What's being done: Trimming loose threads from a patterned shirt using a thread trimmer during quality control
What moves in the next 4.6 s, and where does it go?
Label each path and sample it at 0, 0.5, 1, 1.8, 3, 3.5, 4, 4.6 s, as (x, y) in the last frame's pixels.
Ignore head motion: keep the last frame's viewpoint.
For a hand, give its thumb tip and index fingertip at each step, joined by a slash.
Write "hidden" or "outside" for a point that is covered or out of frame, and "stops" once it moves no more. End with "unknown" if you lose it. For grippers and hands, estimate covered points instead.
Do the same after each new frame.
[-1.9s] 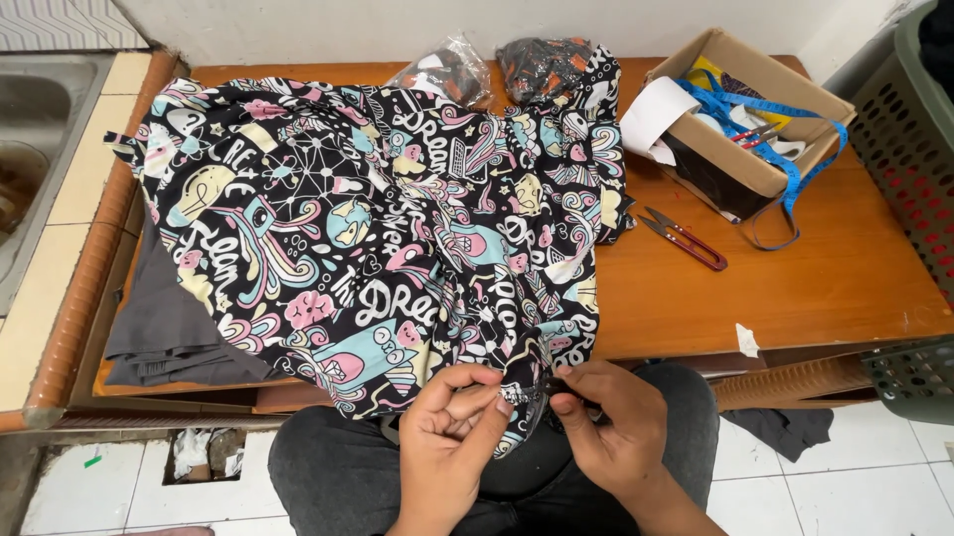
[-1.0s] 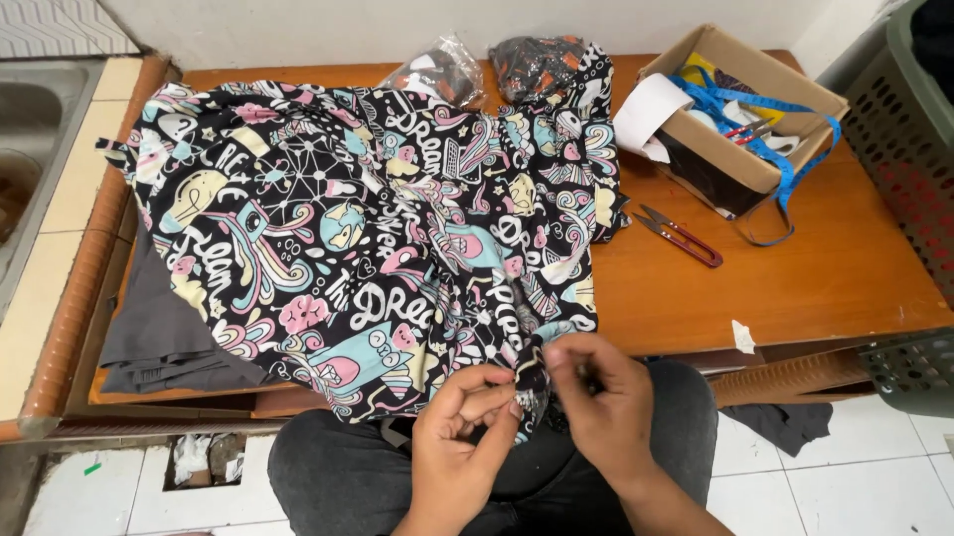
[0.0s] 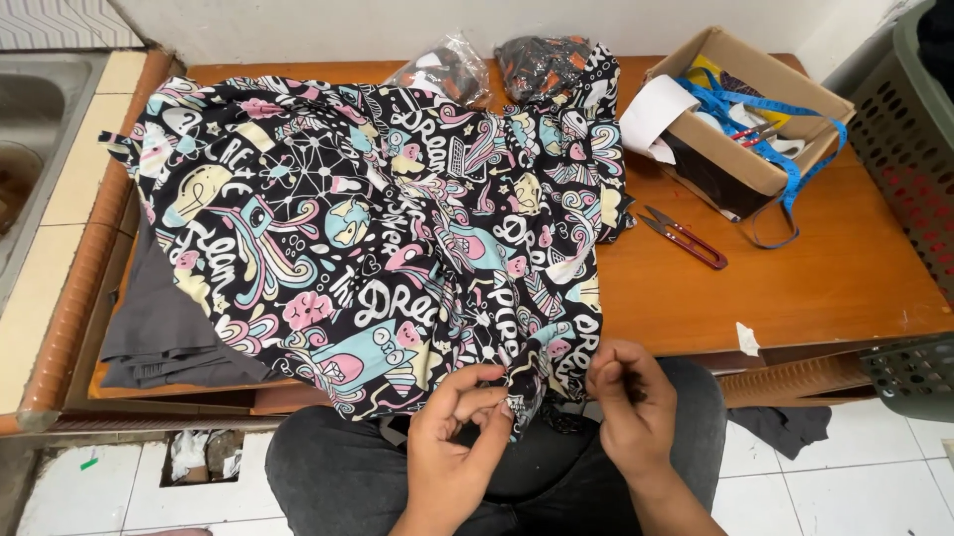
black thread snips: (632, 387) (578, 438) (592, 449) (632, 430) (598, 407) (583, 429) (563, 415) hidden
left hand: (505, 406)/(502, 375) (518, 413)/(525, 389) (532, 425)/(529, 390) (549, 425)/(545, 392) (554, 416)/(550, 384) (503, 417)/(509, 373) (503, 412)/(508, 372) (489, 294)/(491, 291)
right hand: (608, 368)/(593, 373) (537, 408)/(535, 394) (550, 416)/(549, 400) (605, 457)/(605, 401) (586, 410)/(593, 405) (538, 433)/(549, 389) (544, 388)/(527, 377) (511, 269)/(492, 267)

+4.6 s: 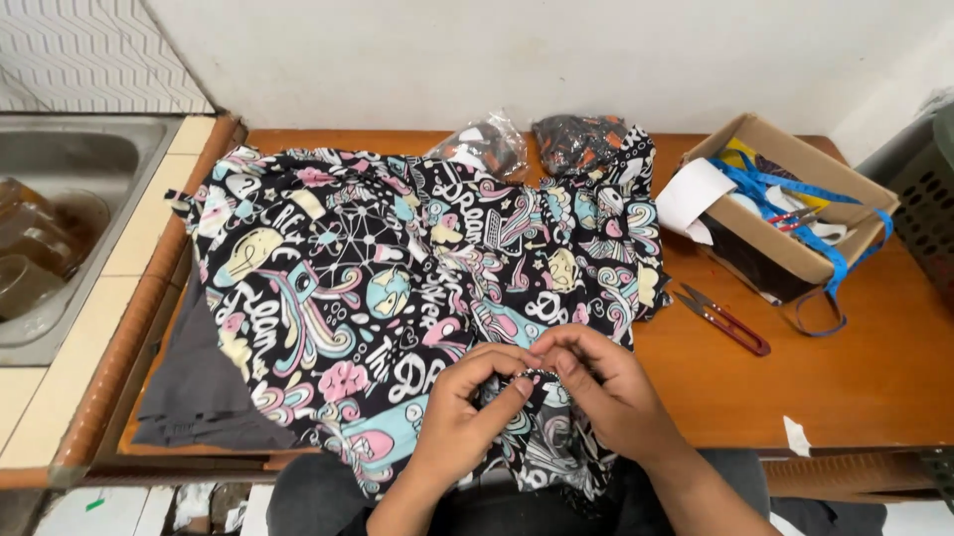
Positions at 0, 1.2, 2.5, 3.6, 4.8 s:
black cartoon-print shirt: (438, 308) (441, 298) (463, 335) (427, 303) (430, 294)
black thread snips: hidden (710, 345) hidden (595, 258) (601, 262)
left hand: (529, 382)/(532, 379) (469, 360)/(459, 362) outside (537, 329)/(505, 274) (514, 321)/(521, 301)
right hand: (554, 360)/(533, 353) (648, 345)/(686, 364) (734, 532)/outside (533, 283)/(582, 281) (543, 292)/(589, 291)

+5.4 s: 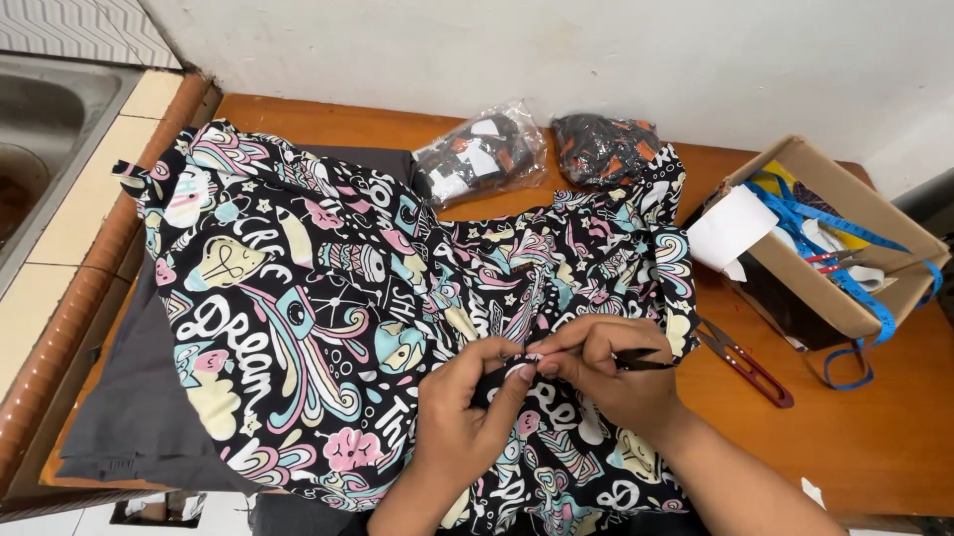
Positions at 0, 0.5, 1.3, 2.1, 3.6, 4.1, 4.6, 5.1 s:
black thread snips: (637, 359) (615, 350) (563, 352) (547, 351) (579, 348) (593, 350) (595, 336) (558, 345)
left hand: (526, 372)/(522, 349) (518, 364)/(520, 340) (525, 366)/(534, 353) (532, 371)/(535, 358) stops
right hand: (545, 364)/(609, 384) (537, 355)/(594, 374) (595, 334)/(581, 354) (558, 326)/(590, 365) (602, 360)/(547, 349) (540, 359)/(535, 358) (562, 330)/(554, 343) (580, 318)/(581, 359)

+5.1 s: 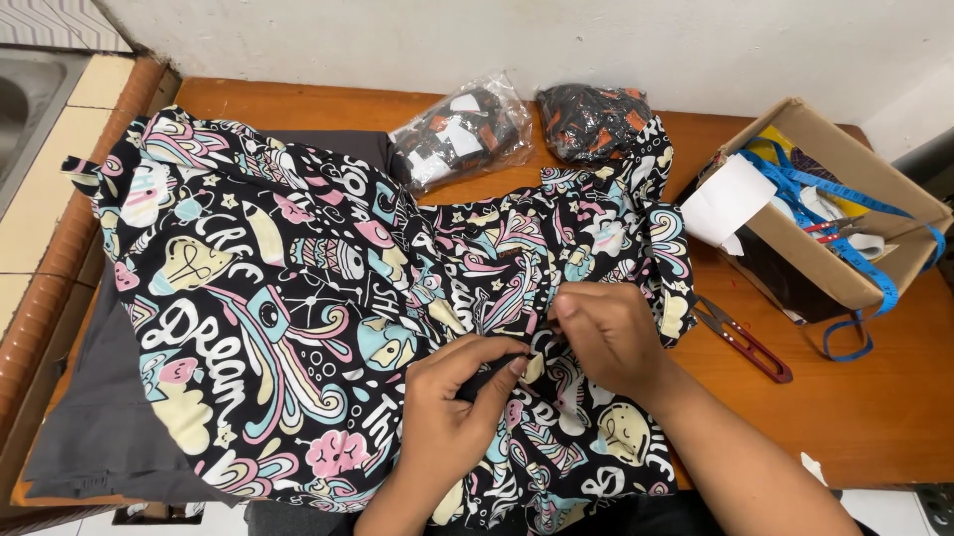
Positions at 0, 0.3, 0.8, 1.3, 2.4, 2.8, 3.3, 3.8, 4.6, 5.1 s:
black thread snips: (549, 337) (536, 341) (534, 346) (535, 346) (536, 347) (582, 332) (590, 327) (590, 326) (582, 339) (586, 323)
left hand: (522, 361)/(528, 354) (524, 362)/(530, 357) (524, 363)/(525, 356) (526, 364)/(526, 358) (529, 368)/(527, 357) (526, 367)/(519, 338) (521, 368)/(510, 334) (529, 366)/(526, 357) (522, 361)/(529, 351) (516, 359)/(521, 353)
right hand: (571, 308)/(574, 349) (544, 312)/(575, 355) (542, 314)/(578, 355) (541, 314)/(577, 355) (542, 315)/(578, 357) (594, 373)/(541, 344) (547, 358)/(541, 352) (547, 363)/(534, 342) (526, 353)/(531, 348) (610, 325)/(553, 335)

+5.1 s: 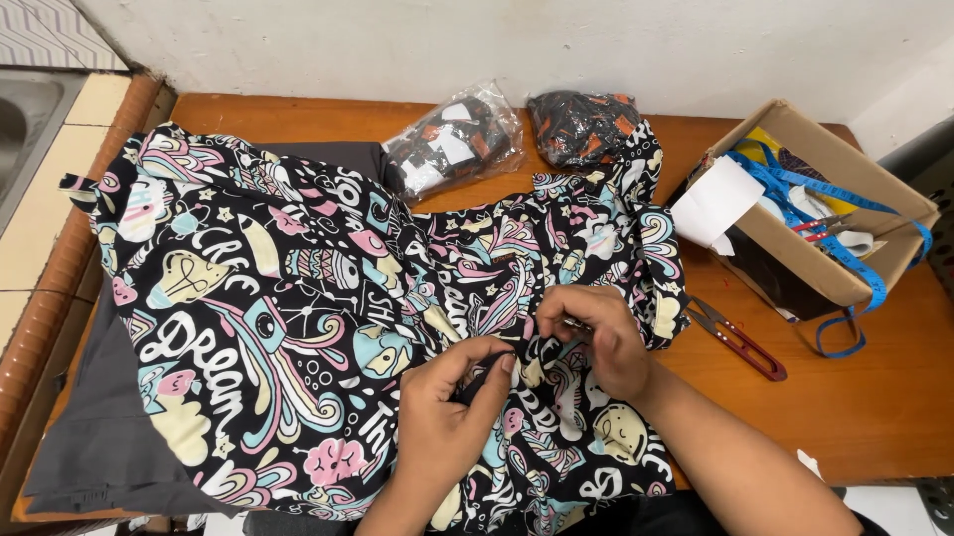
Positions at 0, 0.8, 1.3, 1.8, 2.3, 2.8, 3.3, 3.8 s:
black thread snips: (575, 326) (523, 343) (523, 343) (523, 344) (523, 346) (523, 345) (555, 320) (579, 311)
left hand: (508, 363)/(513, 357) (510, 364)/(512, 357) (512, 365)/(512, 357) (512, 364)/(510, 355) (514, 364)/(511, 355) (513, 365)/(511, 355) (507, 362)/(512, 349) (526, 374)/(487, 319)
right hand: (597, 327)/(545, 338) (531, 313)/(569, 351) (529, 314)/(567, 350) (528, 313)/(566, 350) (527, 314)/(563, 352) (525, 315)/(561, 354) (576, 310)/(548, 343) (534, 326)/(528, 316)

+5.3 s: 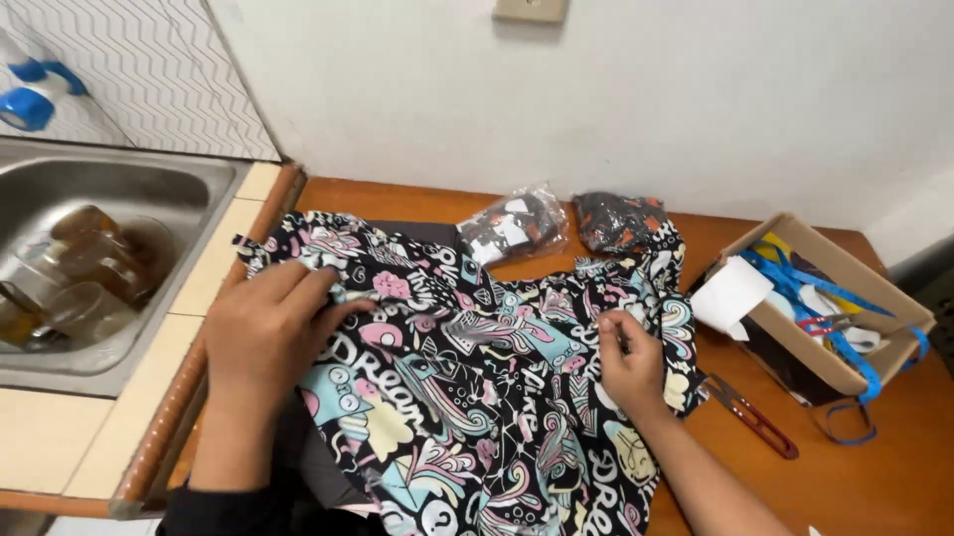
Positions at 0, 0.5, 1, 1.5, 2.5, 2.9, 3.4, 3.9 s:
black cartoon-print shirt: (484, 380) (472, 368) (478, 382) (494, 399) (494, 390) (495, 389) (489, 391) (518, 397)
black thread snips: (622, 341) (613, 385) (596, 469) (772, 486) (788, 501) (783, 499) (833, 513) (901, 523)
left hand: (364, 302)/(331, 285) (309, 477)/outside (388, 497)/(364, 525) (380, 517)/(366, 534) (427, 446)/(438, 437) outside (321, 474)/(331, 471) (417, 491)/(410, 485)
right hand: (603, 324)/(593, 327) (580, 357)/(582, 345) (570, 464)/(570, 440) (739, 462)/(736, 453) (754, 471)/(747, 469) (750, 471)/(745, 466) (793, 480)/(788, 476) (864, 484)/(856, 483)

